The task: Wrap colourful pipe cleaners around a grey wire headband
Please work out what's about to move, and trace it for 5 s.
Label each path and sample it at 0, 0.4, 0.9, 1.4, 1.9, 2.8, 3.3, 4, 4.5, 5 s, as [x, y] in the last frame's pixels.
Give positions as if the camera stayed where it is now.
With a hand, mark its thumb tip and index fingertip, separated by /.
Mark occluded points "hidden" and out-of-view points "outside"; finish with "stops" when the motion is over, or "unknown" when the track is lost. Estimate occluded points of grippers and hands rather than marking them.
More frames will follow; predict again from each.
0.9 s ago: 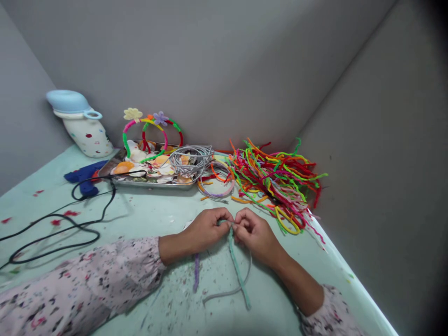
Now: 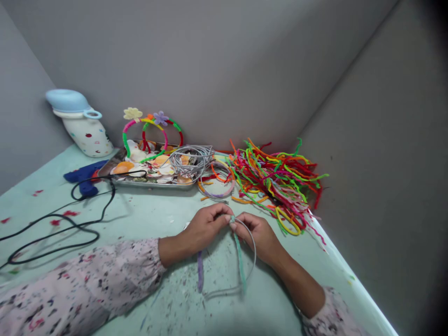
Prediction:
grey wire headband partly wrapped in purple: [249, 232] [249, 233] [249, 235] [249, 231] [250, 233] [250, 238] [249, 239] [251, 247] [250, 249] [249, 254]
mint green pipe cleaner: [240, 257] [236, 227] [237, 225] [244, 219] [249, 210] [252, 203] [258, 211] [259, 227] [258, 223] [258, 233]
right hand: [231, 225]/[235, 232] [238, 224]/[239, 228] [242, 224]/[239, 227] [252, 208]/[248, 208] [237, 215]/[236, 223] [237, 217]/[237, 225] [237, 219]/[235, 224] [238, 225]/[234, 227] [238, 223]/[235, 223] [238, 228]/[236, 226]

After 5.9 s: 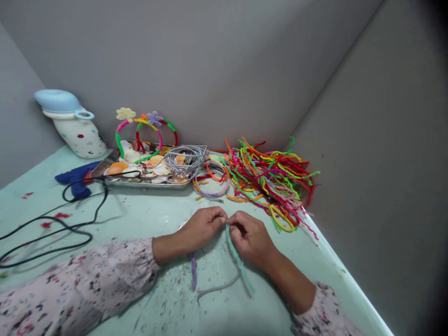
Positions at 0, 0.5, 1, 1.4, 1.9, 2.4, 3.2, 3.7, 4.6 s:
grey wire headband partly wrapped in purple: [241, 257] [243, 246] [242, 245] [242, 247] [241, 255] [242, 257] [244, 231] [245, 233] [246, 237]
mint green pipe cleaner: [237, 259] [236, 261] [236, 262] [229, 261] [228, 258] [230, 259] [236, 248] [237, 243] [230, 222]

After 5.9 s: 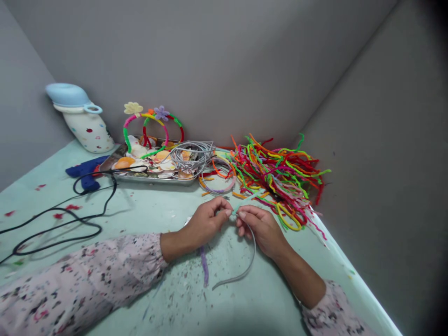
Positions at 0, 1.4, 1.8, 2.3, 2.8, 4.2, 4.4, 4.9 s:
grey wire headband partly wrapped in purple: [251, 230] [250, 245] [250, 248] [250, 253] [250, 244] [250, 228] stops
mint green pipe cleaner: [244, 204] [256, 222] [249, 243] [243, 252] [242, 253] [246, 237] [241, 225] [237, 218]
left hand: [232, 211]/[230, 215] [231, 214]/[233, 220] [230, 214]/[234, 221] [230, 217]/[233, 223] [231, 218]/[234, 225] [232, 212]/[233, 217] stops
right hand: [239, 213]/[236, 216] [241, 221]/[235, 217] [240, 221]/[233, 221] [240, 224]/[234, 223] [236, 221]/[236, 221] [237, 222]/[235, 212] [234, 222]/[234, 212] [240, 219]/[233, 217]

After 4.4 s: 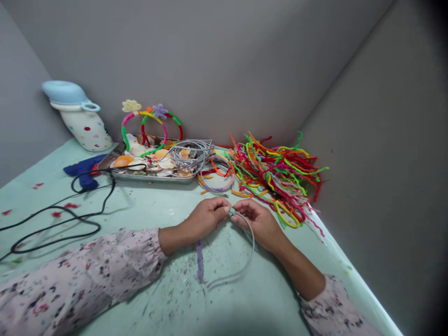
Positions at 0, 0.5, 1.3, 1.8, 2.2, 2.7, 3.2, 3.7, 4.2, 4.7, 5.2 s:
grey wire headband partly wrapped in purple: [249, 225] [249, 228] [249, 223] [251, 229] [251, 229] [250, 229] [250, 232] [250, 232] [249, 233] [249, 236] [249, 239]
mint green pipe cleaner: [239, 222] [235, 215] [236, 211] [247, 201] [246, 198] [248, 198] [248, 199] [250, 199] [249, 203] [250, 213] [249, 209]
right hand: [233, 219]/[233, 210] [239, 216]/[231, 215] [248, 207]/[243, 201] [238, 208]/[235, 214] [238, 210]/[234, 212] [237, 211]/[234, 213] stops

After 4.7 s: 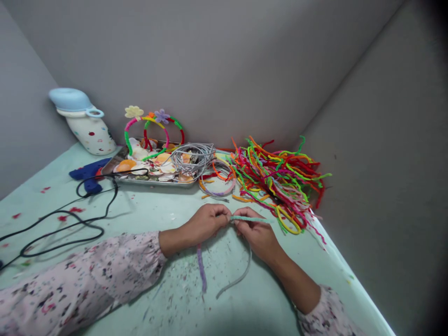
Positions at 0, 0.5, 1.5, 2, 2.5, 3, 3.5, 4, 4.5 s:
grey wire headband partly wrapped in purple: [249, 243] [249, 246] [247, 250] [249, 245] [249, 248] [247, 252] [249, 247] [247, 244] [249, 252]
mint green pipe cleaner: [251, 219] [250, 216] [250, 219] [250, 213] [248, 232] [241, 241] [245, 242] [243, 244] [241, 250]

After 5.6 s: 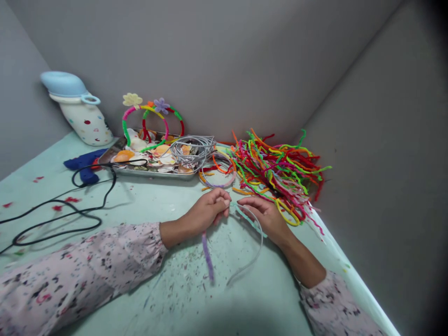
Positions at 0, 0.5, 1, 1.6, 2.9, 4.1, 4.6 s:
grey wire headband partly wrapped in purple: [255, 218] [259, 221] [256, 224] [256, 223] [256, 229] [255, 231] [255, 235]
mint green pipe cleaner: [244, 217] [238, 211] [236, 212] [235, 209] [248, 197] [251, 198] [250, 206]
left hand: [231, 201]/[231, 202] [234, 204]/[232, 208] [233, 206]/[231, 211] [234, 205]/[231, 209] [232, 204]/[231, 205] [233, 209]/[232, 213] [233, 209]/[232, 214]
right hand: [244, 205]/[239, 203] [237, 212]/[235, 208] [241, 213]/[234, 211] [243, 211]/[236, 206] [239, 208]/[237, 209] [238, 211]/[238, 212] [239, 213]/[240, 217]

